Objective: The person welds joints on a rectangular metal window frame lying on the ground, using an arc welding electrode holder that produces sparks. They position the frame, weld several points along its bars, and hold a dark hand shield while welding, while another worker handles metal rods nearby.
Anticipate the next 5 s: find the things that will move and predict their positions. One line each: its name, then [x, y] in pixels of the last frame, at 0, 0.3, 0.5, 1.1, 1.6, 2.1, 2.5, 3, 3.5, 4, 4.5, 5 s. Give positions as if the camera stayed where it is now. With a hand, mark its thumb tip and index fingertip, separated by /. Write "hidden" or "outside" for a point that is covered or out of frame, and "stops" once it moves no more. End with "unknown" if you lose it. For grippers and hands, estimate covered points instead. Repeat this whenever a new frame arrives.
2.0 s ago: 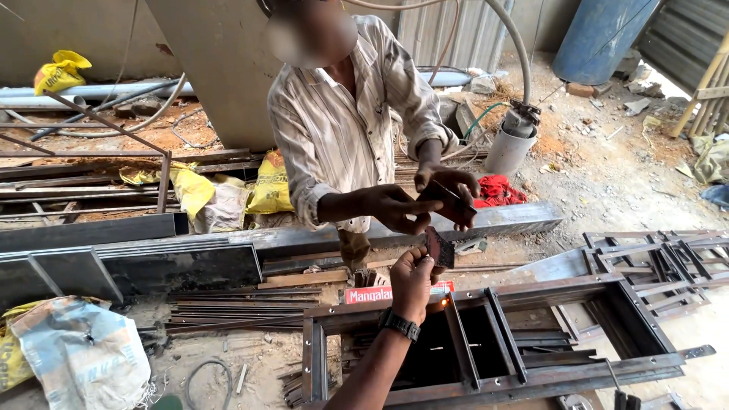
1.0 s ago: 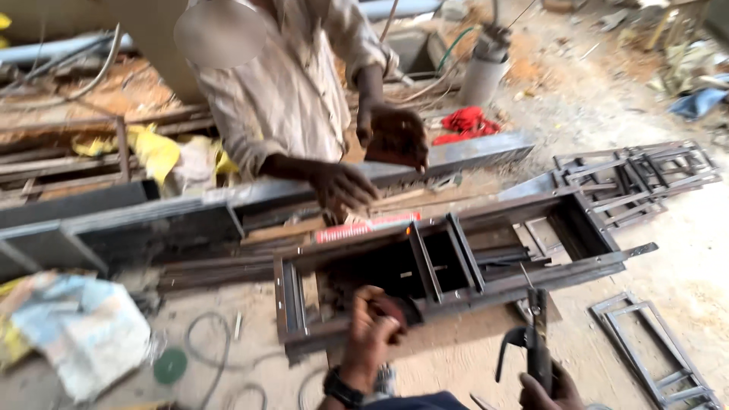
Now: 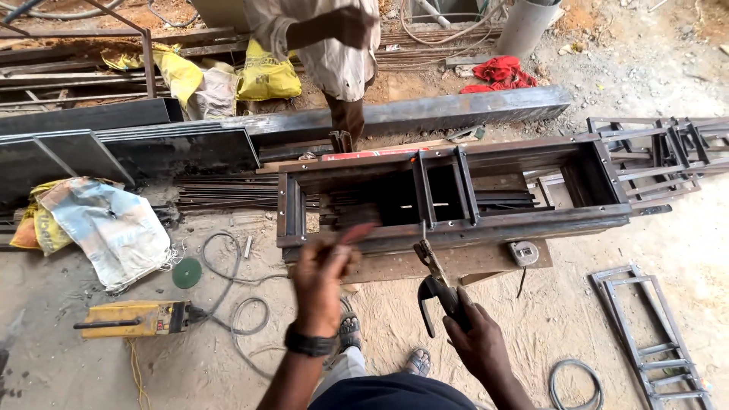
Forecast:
dark welding shield glass: [357, 231] [434, 246] [433, 248] [435, 249] [433, 252] [430, 252] [431, 251] [432, 250] [429, 252] [329, 227] [329, 259] [332, 274]
welding electrode holder: [443, 287] [445, 293] [446, 295] [446, 292] [446, 296] [448, 295] [459, 295] [463, 292] [463, 297] [506, 322] [502, 329] [517, 335]
left hand: [343, 250]/[339, 245] [401, 252]/[400, 243] [401, 252]/[401, 243] [404, 254]/[403, 245] [405, 255]/[404, 246] [403, 256]/[402, 246] [403, 256]/[403, 246] [405, 255]/[403, 246] [402, 256]/[401, 247] [312, 239]/[307, 236] [313, 275]/[309, 271] [310, 292]/[306, 287]
right hand: [447, 319]/[462, 286] [443, 316]/[461, 288] [442, 316]/[460, 289] [442, 313]/[461, 287] [441, 316]/[459, 289] [443, 315]/[460, 288] [455, 312]/[466, 290] [461, 311]/[465, 291] [464, 312]/[465, 293] [495, 344]/[506, 326] [491, 357]/[510, 339] [510, 366]/[524, 352]

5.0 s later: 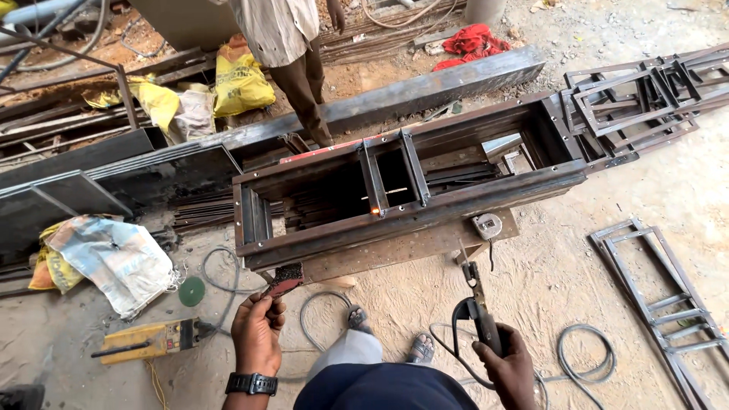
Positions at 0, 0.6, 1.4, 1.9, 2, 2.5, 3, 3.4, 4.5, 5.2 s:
dark welding shield glass: [286, 279] [303, 253] [393, 216] [395, 221] [394, 222] [392, 222] [392, 223] stops
welding electrode holder: [481, 312] [560, 286] [428, 276] [428, 277] [427, 277] [429, 276] [427, 278] [428, 277] stops
left hand: [265, 299]/[262, 295] [285, 265]/[282, 261] [365, 227]/[365, 218] [370, 231]/[370, 224] stops
right hand: [475, 344]/[492, 328] [536, 314]/[562, 301] [428, 299]/[441, 270] [427, 299]/[439, 268] [427, 299]/[438, 268] [428, 296]/[442, 269] [425, 299]/[439, 272] [426, 298]/[441, 271] [427, 295]/[441, 269] [432, 296]/[445, 269]

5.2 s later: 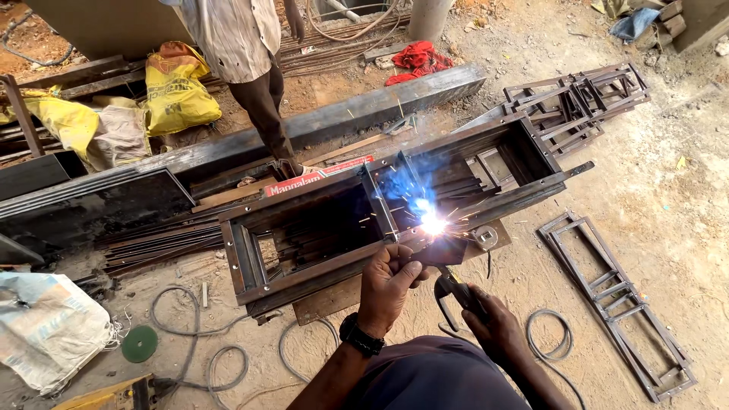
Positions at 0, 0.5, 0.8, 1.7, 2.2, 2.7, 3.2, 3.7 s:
dark welding shield glass: [440, 252] [444, 253] [351, 233] [441, 280] [430, 280] [411, 270] stops
welding electrode holder: [461, 294] [471, 298] [495, 290] [470, 322] [446, 328] [420, 324] stops
left hand: [415, 263]/[411, 255] [417, 266]/[413, 257] [345, 256]/[338, 252] [420, 313]/[411, 304] [408, 306]/[401, 295] [390, 294]/[385, 282] stops
right hand: [466, 315]/[473, 285] [473, 315]/[477, 284] [479, 315]/[492, 286] [437, 325]/[434, 289] [430, 321]/[431, 287] [427, 314]/[431, 282] stops

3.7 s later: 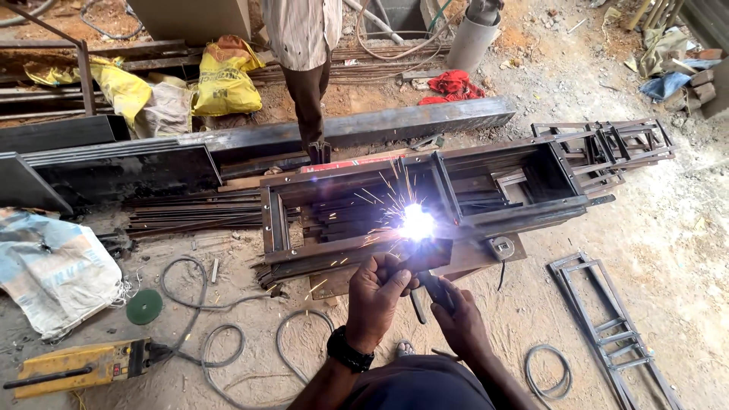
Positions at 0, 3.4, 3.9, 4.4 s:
dark welding shield glass: [427, 254] [407, 276] hidden hidden
welding electrode holder: [434, 289] [605, 162] [621, 180] hidden
left hand: [405, 272]/[401, 262] [421, 254]/[407, 267] unknown
right hand: [435, 307]/[444, 278] [585, 196]/[589, 188] unknown

